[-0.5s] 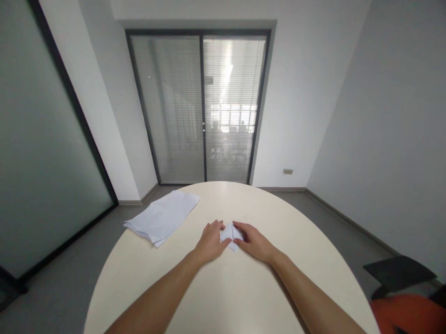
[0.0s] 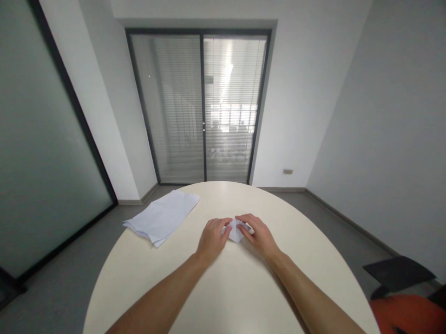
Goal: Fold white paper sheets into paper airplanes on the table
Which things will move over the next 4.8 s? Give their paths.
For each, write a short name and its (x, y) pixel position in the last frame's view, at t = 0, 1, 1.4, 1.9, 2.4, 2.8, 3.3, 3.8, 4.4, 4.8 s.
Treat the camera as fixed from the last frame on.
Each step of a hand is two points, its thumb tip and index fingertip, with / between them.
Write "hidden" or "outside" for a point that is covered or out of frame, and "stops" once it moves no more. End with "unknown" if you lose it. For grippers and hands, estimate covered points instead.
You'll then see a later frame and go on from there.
right hand: (240, 226)/(235, 219) (239, 230)/(231, 224) (239, 229)/(234, 227) (242, 229)/(235, 228) (243, 228)/(237, 227) (239, 241)/(231, 234) (247, 242)/(234, 235) (242, 241)/(237, 238) (247, 232)/(238, 223) (243, 239)/(238, 228)

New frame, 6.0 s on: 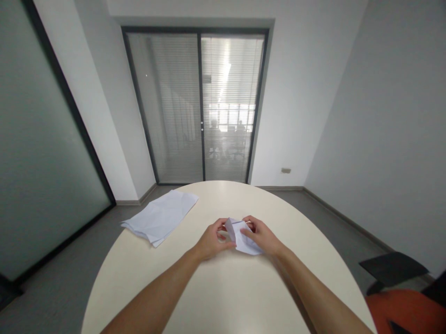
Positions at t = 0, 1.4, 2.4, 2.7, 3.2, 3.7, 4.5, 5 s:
small folded white paper: (241, 237) (232, 230) (225, 229) (228, 229) stops
left hand: (236, 246)/(233, 224) (231, 229)/(228, 226) (221, 230)/(224, 219) (226, 234)/(227, 222) (224, 230)/(221, 219) (224, 229)/(226, 220) (227, 232)/(229, 222) (230, 235)/(229, 221)
right hand: (241, 230)/(242, 226) (236, 236)/(235, 235) (225, 248)/(225, 230) (229, 240)/(227, 225) (227, 230)/(231, 219) (231, 229)/(239, 217) (234, 232)/(234, 219) (233, 232)/(233, 220)

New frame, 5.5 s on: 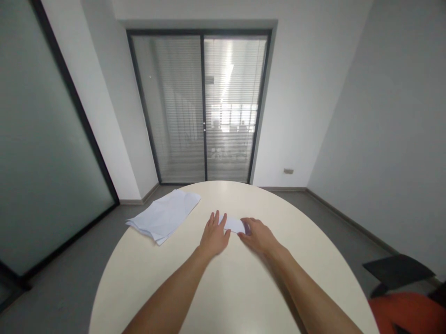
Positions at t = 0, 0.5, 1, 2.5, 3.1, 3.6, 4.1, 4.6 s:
small folded white paper: (233, 225) (232, 223) (231, 219) (237, 234) (242, 224) (240, 216) (267, 207) (278, 208)
left hand: (229, 231)/(225, 214) (224, 228)/(218, 209) (221, 223)/(214, 205) (236, 236)/(238, 229) (230, 224)/(233, 218) (227, 221)/(228, 216) stops
right hand: (241, 233)/(241, 222) (246, 236)/(235, 229) (251, 229)/(242, 229) (247, 233)/(239, 234) (252, 218)/(252, 222) (249, 227)/(251, 229) (280, 214)/(277, 210) (289, 215)/(292, 211)

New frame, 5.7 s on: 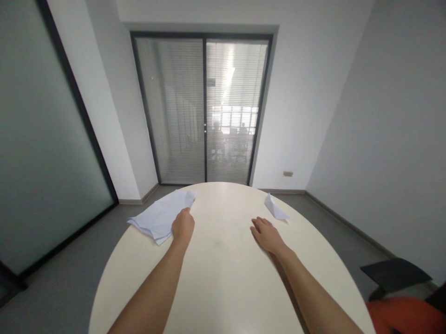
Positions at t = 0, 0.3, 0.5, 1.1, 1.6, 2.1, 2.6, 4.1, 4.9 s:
white paper sheet: (163, 215) (163, 215) (161, 215) (222, 222) (235, 238) (235, 244) (235, 244) (227, 237) (232, 238)
left hand: (188, 215)/(190, 210) (185, 214)/(187, 209) (186, 209)/(186, 201) (234, 233)/(238, 235) (232, 231)/(234, 228) (233, 238)/(235, 224) (226, 230)/(218, 218) (217, 225)/(211, 215) (228, 236)/(230, 224)
right hand: (253, 227)/(253, 220) (253, 227)/(253, 221) (253, 227)/(253, 221) (261, 213)/(261, 209) (236, 236)/(236, 224) (231, 232)/(230, 223) (242, 228)/(245, 219) (237, 229)/(240, 218) (244, 227)/(245, 220)

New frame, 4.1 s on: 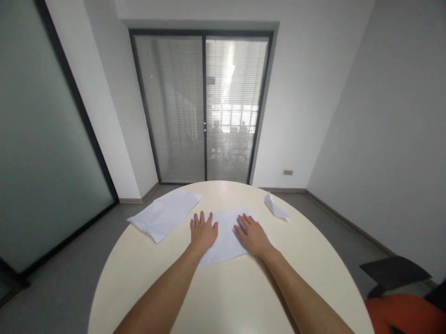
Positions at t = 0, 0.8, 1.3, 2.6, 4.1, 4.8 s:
left hand: (216, 223)/(211, 214) (227, 234)/(229, 222) (228, 232)/(228, 220) (229, 234)/(230, 222) (229, 230)/(221, 223) (227, 230)/(224, 217)

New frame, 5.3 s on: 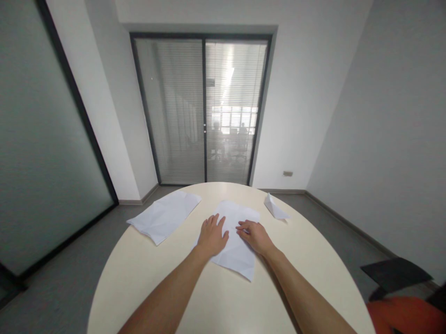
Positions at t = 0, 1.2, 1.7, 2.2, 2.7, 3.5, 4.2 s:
white paper sheet: (232, 234) (234, 237) (234, 237) (235, 229) (236, 223) (237, 227) (235, 238)
left hand: (227, 232)/(225, 218) (225, 222)/(228, 218) (229, 223)/(231, 223) (222, 217)/(223, 217) (217, 212)/(212, 203) (216, 219)/(214, 205) (235, 240)/(234, 225)
right hand: (239, 231)/(236, 229) (242, 222)/(240, 222) (239, 225)/(236, 225) (249, 217)/(251, 213) (257, 210)/(254, 211) (254, 219)/(257, 209) (235, 232)/(233, 223)

